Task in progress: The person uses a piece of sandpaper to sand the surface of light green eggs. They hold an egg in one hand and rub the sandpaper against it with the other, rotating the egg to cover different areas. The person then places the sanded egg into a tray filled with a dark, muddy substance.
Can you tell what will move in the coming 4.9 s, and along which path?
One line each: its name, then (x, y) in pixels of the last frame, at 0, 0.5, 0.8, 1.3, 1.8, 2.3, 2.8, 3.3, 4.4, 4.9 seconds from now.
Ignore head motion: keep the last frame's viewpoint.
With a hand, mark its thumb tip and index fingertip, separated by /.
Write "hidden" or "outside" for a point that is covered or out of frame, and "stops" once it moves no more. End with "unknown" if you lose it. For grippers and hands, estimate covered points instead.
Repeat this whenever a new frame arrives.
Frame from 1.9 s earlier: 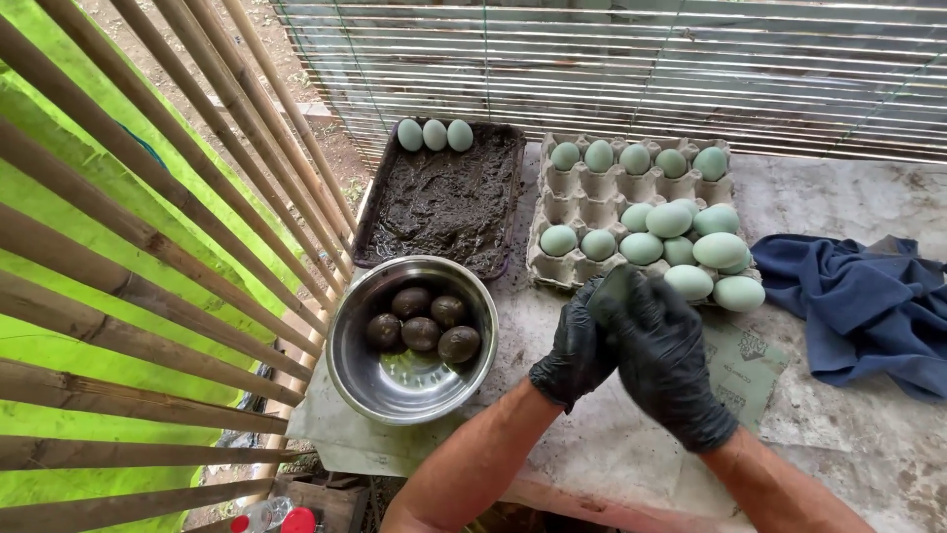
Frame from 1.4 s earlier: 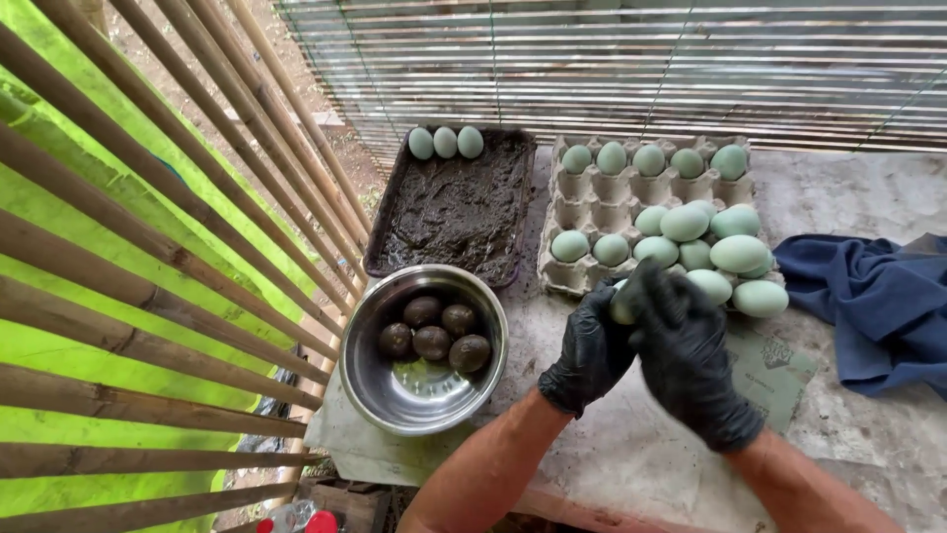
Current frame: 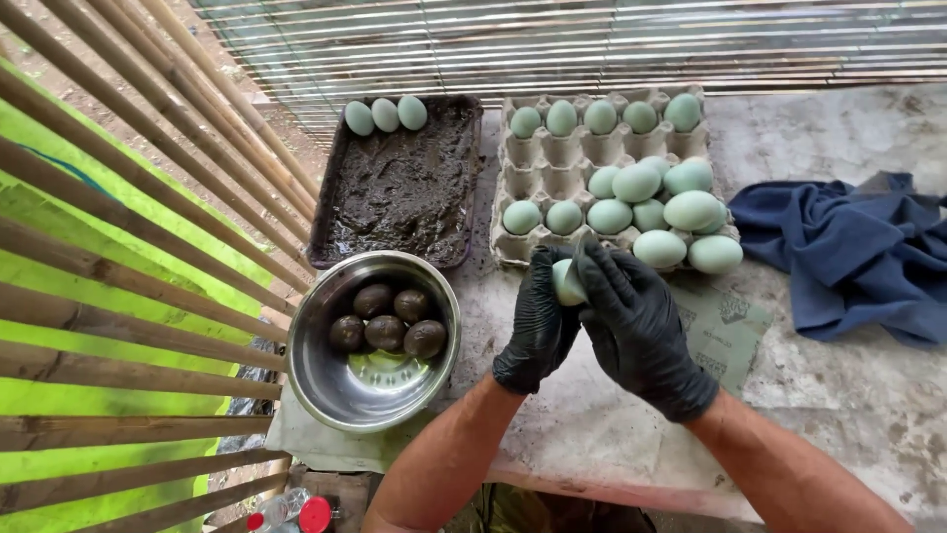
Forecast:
small piece of sandpaper: (583, 265) (589, 268) (591, 270) (577, 291) (575, 261) (595, 270) (569, 300) (582, 258) (577, 288) (568, 261)
left hand: (552, 240)/(572, 251) (573, 251)/(585, 250) (571, 240)/(582, 244) (560, 241)/(573, 240) (572, 243)/(581, 238) (567, 243)/(576, 238) (586, 244)/(593, 232) (574, 243)/(584, 229) (572, 254)/(592, 230) (572, 240)/(584, 220)
right hand: (572, 308)/(569, 251) (595, 306)/(574, 255) (599, 300)/(584, 252) (579, 326)/(570, 281) (594, 299)/(577, 255) (603, 308)/(582, 270) (575, 326)/(547, 293) (589, 302)/(564, 259) (600, 309)/(572, 289) (586, 297)/(569, 257)

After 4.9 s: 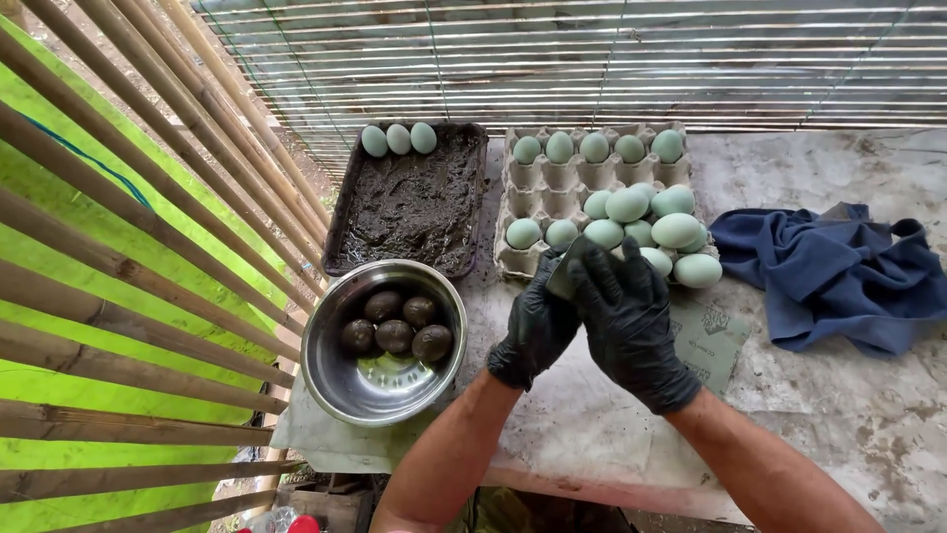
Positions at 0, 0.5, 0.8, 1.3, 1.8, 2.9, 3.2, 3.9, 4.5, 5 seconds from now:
small piece of sandpaper: (567, 272) (592, 266) (582, 272) (560, 294) (578, 258) (572, 285) (575, 288) (592, 284) (599, 266) (569, 292)
left hand: (571, 253)/(582, 236) (565, 256)/(571, 246) (564, 257)/(568, 246) (562, 252)/(566, 249) (561, 243)/(574, 249) (541, 244)/(562, 253) (549, 241)/(568, 249) (572, 240)/(585, 242) (576, 252)/(591, 242) (551, 252)/(569, 239)
right hand: (582, 307)/(568, 269) (589, 293)/(582, 253) (593, 302)/(576, 266) (584, 325)/(550, 293) (587, 285)/(565, 246) (602, 312)/(563, 294) (605, 322)/(570, 301) (603, 311)/(576, 281) (606, 296)/(584, 264) (592, 332)/(557, 307)

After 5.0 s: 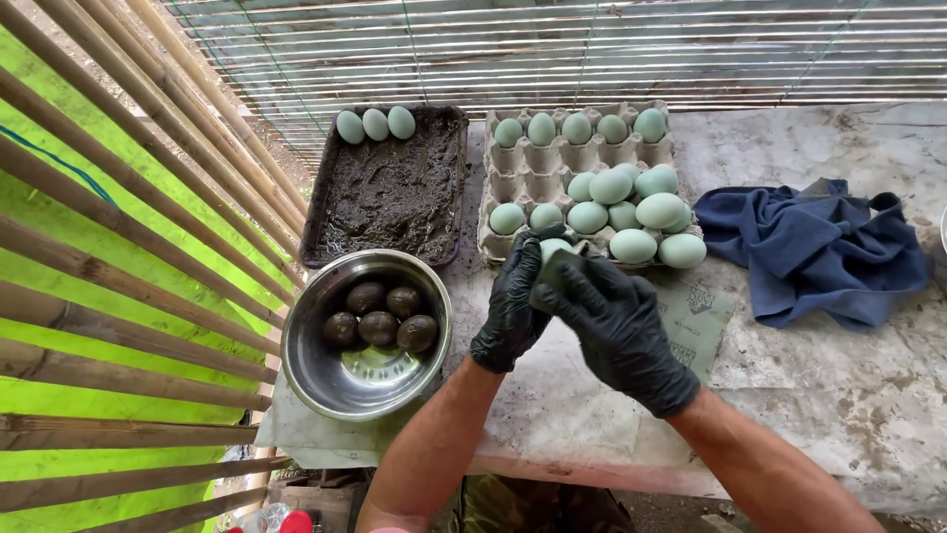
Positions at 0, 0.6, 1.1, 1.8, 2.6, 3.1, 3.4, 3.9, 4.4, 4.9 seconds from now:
light green egg: (555, 256) (545, 266) (557, 279) (553, 272) (550, 265) (551, 277) (550, 280) (545, 279) (545, 273) (545, 267)
small piece of sandpaper: (553, 277) (541, 291) (567, 257) (543, 269) (558, 274) (562, 254) (566, 262) (556, 289) (549, 269) (549, 286)
left hand: (534, 237)/(552, 223) (545, 247)/(554, 244) (558, 252)/(565, 252) (525, 239)/(563, 252) (541, 232)/(555, 251) (542, 243)/(559, 260) (548, 243)/(561, 262) (545, 238)/(553, 258) (551, 241)/(562, 265) (545, 233)/(558, 247)
right hand: (577, 317)/(541, 293) (561, 319)/(523, 296) (577, 289)/(551, 259) (560, 299)/(526, 280) (567, 301)/(547, 269) (569, 286)/(553, 246) (573, 292)/(553, 253) (569, 313)/(542, 286) (559, 302)/(544, 267) (567, 299)/(547, 276)

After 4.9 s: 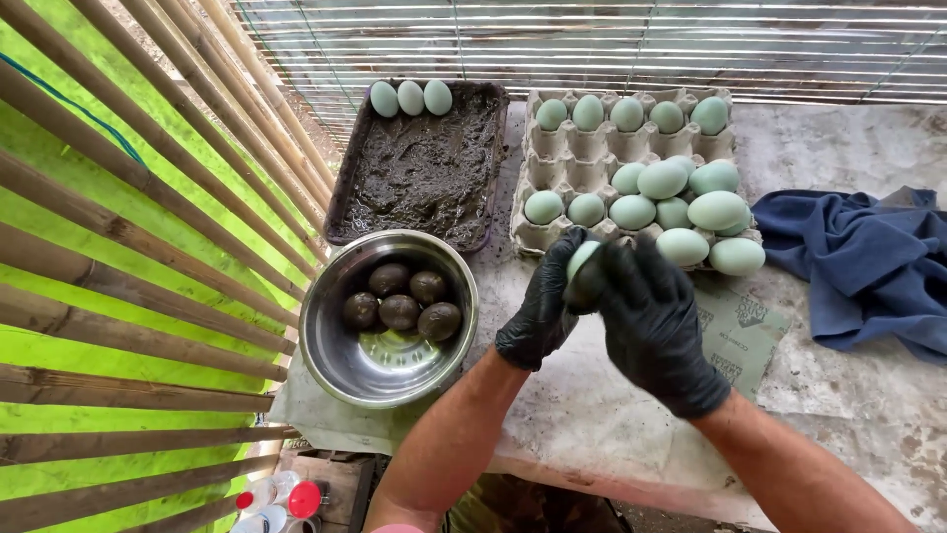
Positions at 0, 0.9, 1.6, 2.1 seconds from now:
light green egg: (583, 261) (583, 275) (597, 233) (598, 251)
small piece of sandpaper: (586, 281) (602, 272) (607, 245) (600, 236)
left hand: (587, 224)/(599, 240) (574, 235)/(591, 241) (601, 207)/(614, 205) (586, 216)/(609, 229)
right hand: (604, 297)/(585, 271) (597, 316)/(586, 275) (613, 285)/(593, 243) (603, 266)/(592, 219)

